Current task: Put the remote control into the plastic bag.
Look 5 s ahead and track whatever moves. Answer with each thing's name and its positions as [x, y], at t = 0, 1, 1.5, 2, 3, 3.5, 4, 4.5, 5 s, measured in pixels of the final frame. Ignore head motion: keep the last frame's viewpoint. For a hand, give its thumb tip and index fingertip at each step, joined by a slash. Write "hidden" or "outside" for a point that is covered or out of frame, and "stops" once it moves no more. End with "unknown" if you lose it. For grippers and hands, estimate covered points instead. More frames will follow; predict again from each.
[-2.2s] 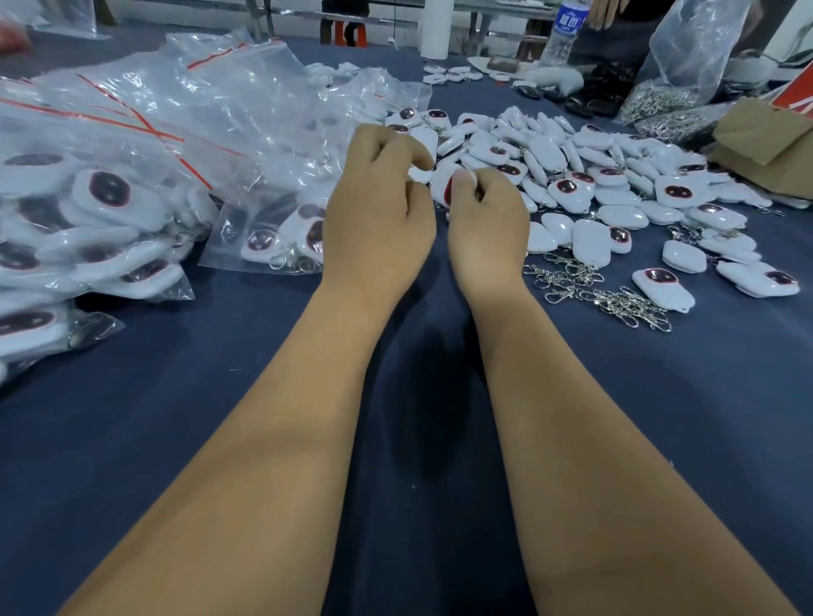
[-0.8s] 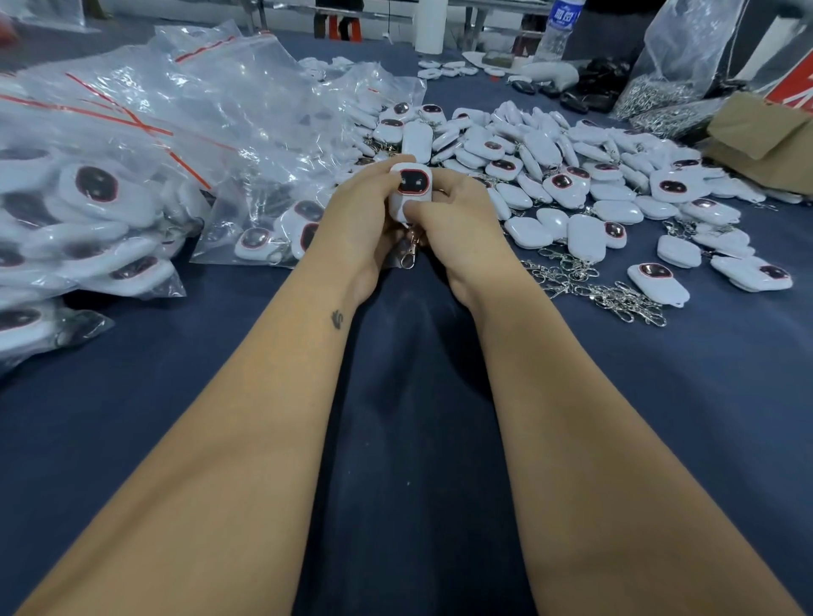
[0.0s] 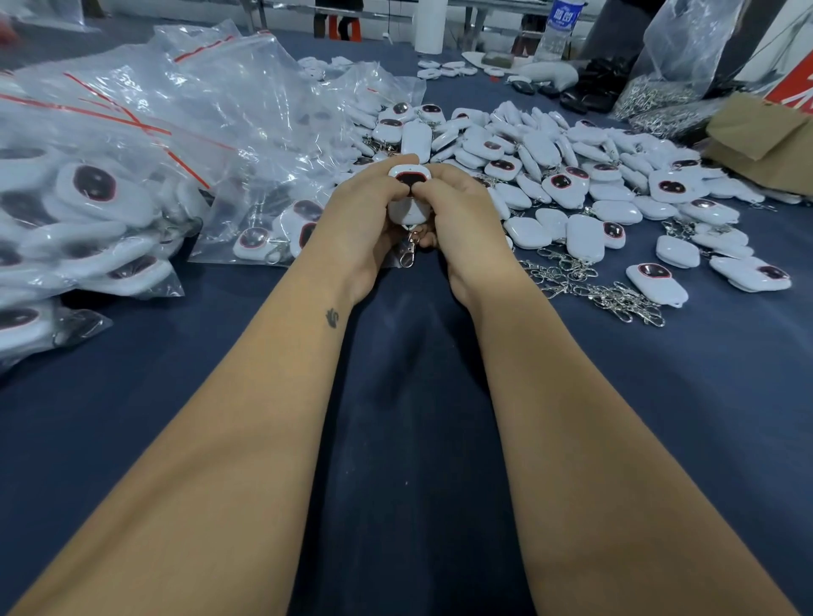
white remote with keychain clip: [409, 194] [410, 195] [411, 195] [413, 192] [414, 189] [467, 163] [445, 166] [447, 174] [435, 172]
left hand: [406, 197]/[424, 164] [402, 194]/[419, 168] [407, 195]/[432, 172] [404, 193]/[430, 169] [409, 174]/[431, 165] [402, 224]/[379, 189] [369, 221]/[378, 193] [367, 177]/[362, 139] [379, 188]/[372, 159]
right hand: [414, 189]/[402, 178] [422, 185]/[404, 186] [415, 187]/[403, 180] [420, 186]/[411, 179] [416, 192]/[409, 184] [466, 179]/[474, 160] [426, 192]/[428, 175] [418, 187]/[427, 172] [409, 174]/[416, 180]

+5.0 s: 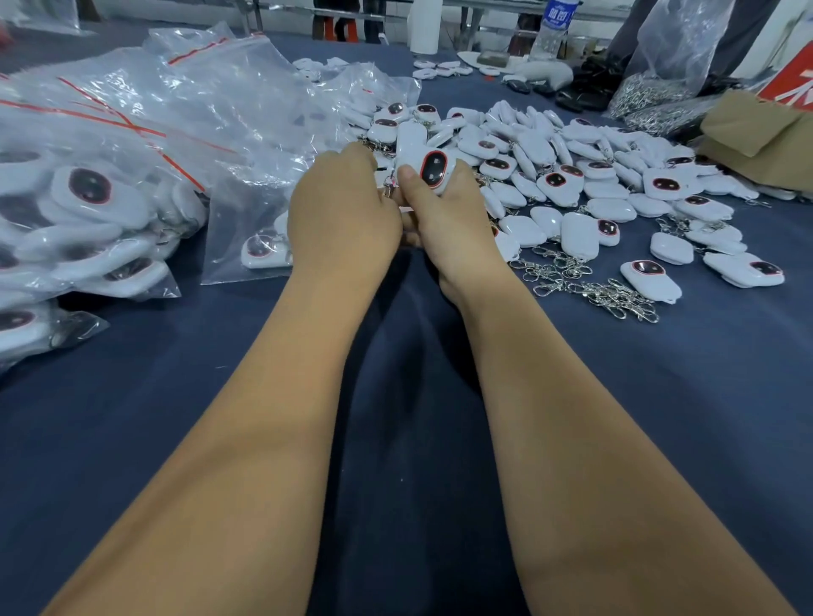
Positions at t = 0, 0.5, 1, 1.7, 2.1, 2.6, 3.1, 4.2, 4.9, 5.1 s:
white remote with keychain clip: [429, 171] [401, 177] hidden hidden hidden hidden hidden hidden hidden hidden
clear zip bag holding a few remotes: [262, 231] [260, 231] [282, 224] [278, 231] stops
left hand: [374, 188]/[367, 159] [357, 156]/[370, 158] [404, 172]/[403, 153] [384, 192]/[383, 162] [391, 214]/[404, 204] [394, 203]/[405, 170] [398, 205]/[412, 182] [389, 214]/[409, 169] [394, 203]/[410, 177] [392, 201]/[405, 179]
right hand: [404, 174]/[411, 179] [379, 186]/[381, 192] [396, 202]/[382, 220] [444, 226]/[448, 181] [432, 222]/[448, 172] [395, 187]/[408, 163] [411, 209]/[400, 184] [411, 202]/[394, 186] [410, 208]/[392, 188] [412, 210]/[393, 188]

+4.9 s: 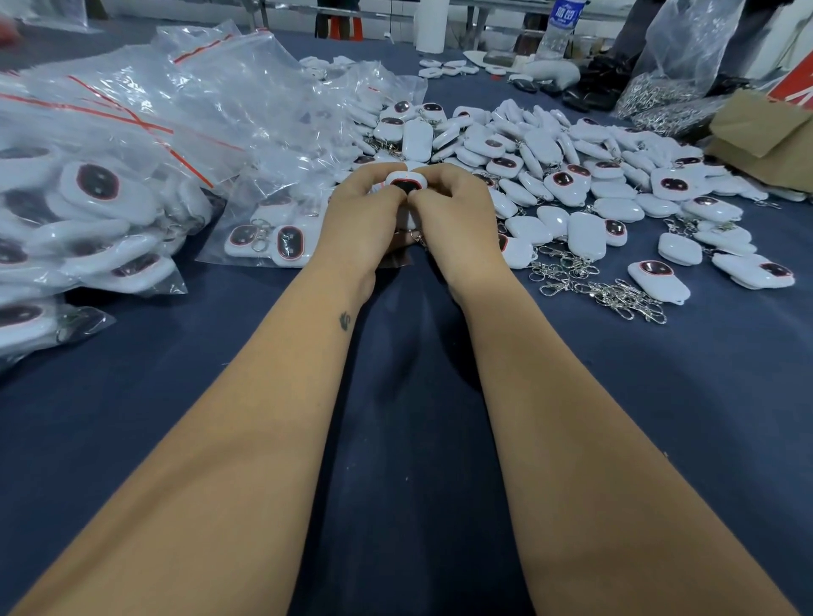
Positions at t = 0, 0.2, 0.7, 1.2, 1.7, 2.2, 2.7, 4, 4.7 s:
white remote with keychain clip: [405, 191] [406, 191] [412, 184] [451, 169] [437, 149] hidden hidden hidden hidden
white remote with keychain clip: [513, 250] [513, 250] [513, 250] [513, 250] [513, 250] [513, 250] hidden [429, 242] [416, 189]
left hand: [400, 202]/[417, 175] [398, 199]/[412, 177] [400, 191]/[419, 177] [403, 213]/[381, 190] [363, 196]/[367, 164] [372, 164]/[381, 132] [404, 202]/[423, 201] [437, 244]/[429, 225] [385, 204]/[392, 151]
right hand: [416, 206]/[398, 186] [418, 209]/[399, 186] [418, 205]/[405, 181] [453, 183]/[458, 168] [437, 166]/[443, 150] [386, 198]/[368, 200] [454, 225]/[466, 203] [441, 216]/[423, 216] [412, 216]/[410, 188]

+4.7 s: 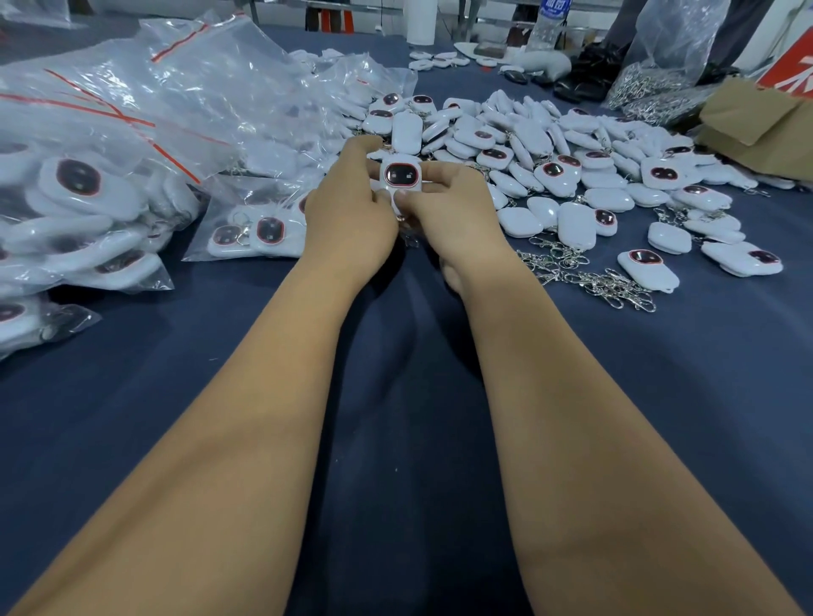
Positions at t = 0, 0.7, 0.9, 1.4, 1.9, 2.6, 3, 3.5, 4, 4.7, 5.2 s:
white remote with keychain clip: [401, 179] [405, 186] [404, 190] [404, 189] [398, 188] [437, 157] [430, 140] [388, 177] hidden hidden hidden
white remote with keychain clip: hidden hidden hidden hidden hidden hidden hidden hidden hidden [443, 197] [423, 190]
clear zip bag holding a few remotes: [269, 221] [269, 221] [269, 221] [269, 221] [269, 221] [246, 223] [247, 223] [247, 223] [258, 221] [291, 222] [261, 224]
left hand: [374, 196]/[379, 143] [382, 200]/[405, 165] [374, 204]/[402, 164] [384, 182]/[404, 166] [386, 186]/[400, 174] [393, 189]/[358, 179] [368, 179]/[370, 190] [357, 144]/[369, 148] [386, 156]/[404, 162] [434, 164]/[442, 129] [365, 184]/[375, 143]
right hand: [401, 208]/[399, 180] [407, 213]/[398, 183] [405, 195]/[390, 180] [410, 200]/[393, 178] [403, 203]/[388, 182] [444, 151]/[450, 155] [438, 140]/[436, 145] [388, 167]/[384, 191] [396, 208]/[377, 212] [456, 209]/[468, 177] [438, 164]/[439, 186]

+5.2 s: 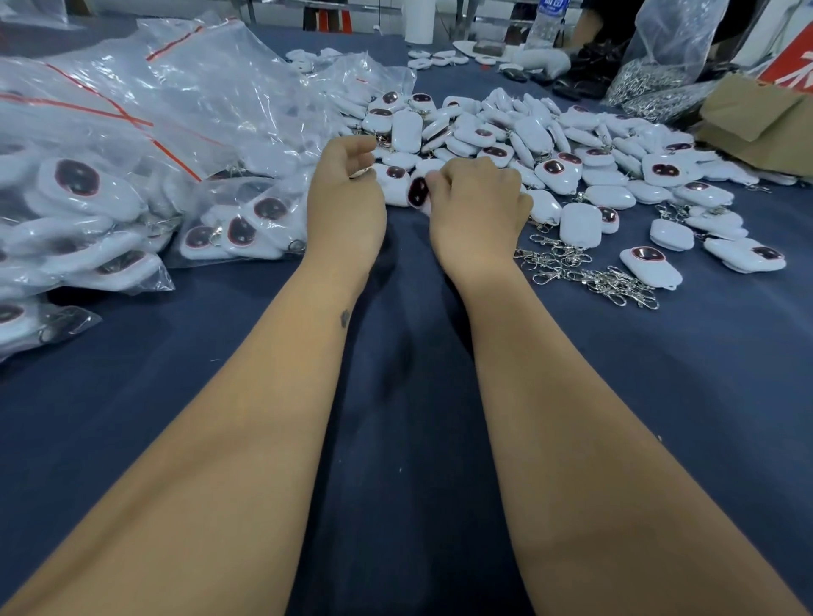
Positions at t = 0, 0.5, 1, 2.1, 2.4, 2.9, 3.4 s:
white remote with keychain clip: [423, 188] [393, 171] [394, 179] [390, 192] [394, 192] [402, 192] [418, 168]
left hand: [365, 182]/[374, 141] [386, 170]/[401, 137] [388, 169]/[413, 166] [381, 182]/[412, 161] [392, 186]/[419, 154] [409, 186]/[427, 157] [377, 154]/[399, 123]
right hand: [438, 162]/[439, 185] [390, 201]/[388, 191] [399, 201]/[395, 186] [391, 191]/[396, 185] [410, 190]/[391, 180] [416, 181]/[397, 177] [420, 166]/[417, 163]

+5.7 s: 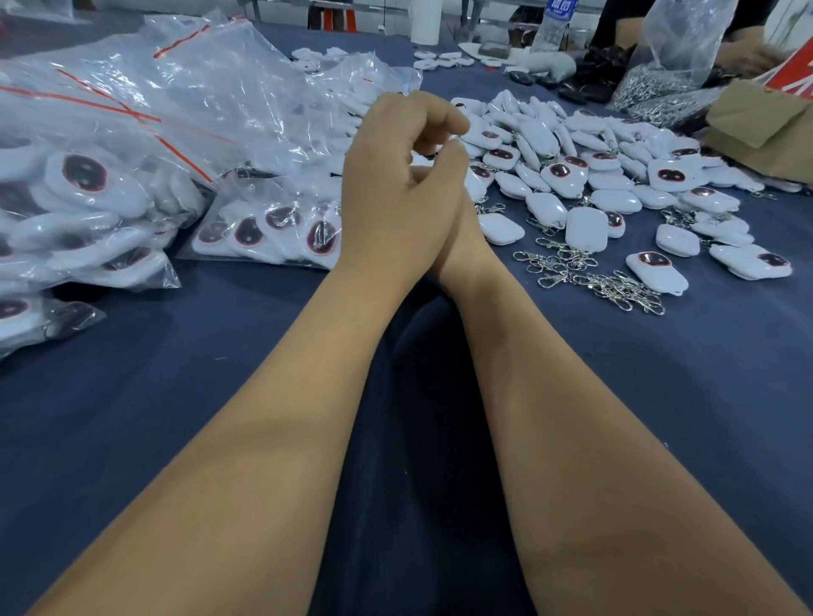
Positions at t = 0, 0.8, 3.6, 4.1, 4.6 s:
white remote with keychain clip: [499, 229] [421, 189] hidden [414, 181] [437, 167]
left hand: [440, 157]/[462, 136] [377, 183]/[390, 149] unknown
right hand: [404, 187]/[401, 193] [427, 203]/[439, 158] unknown

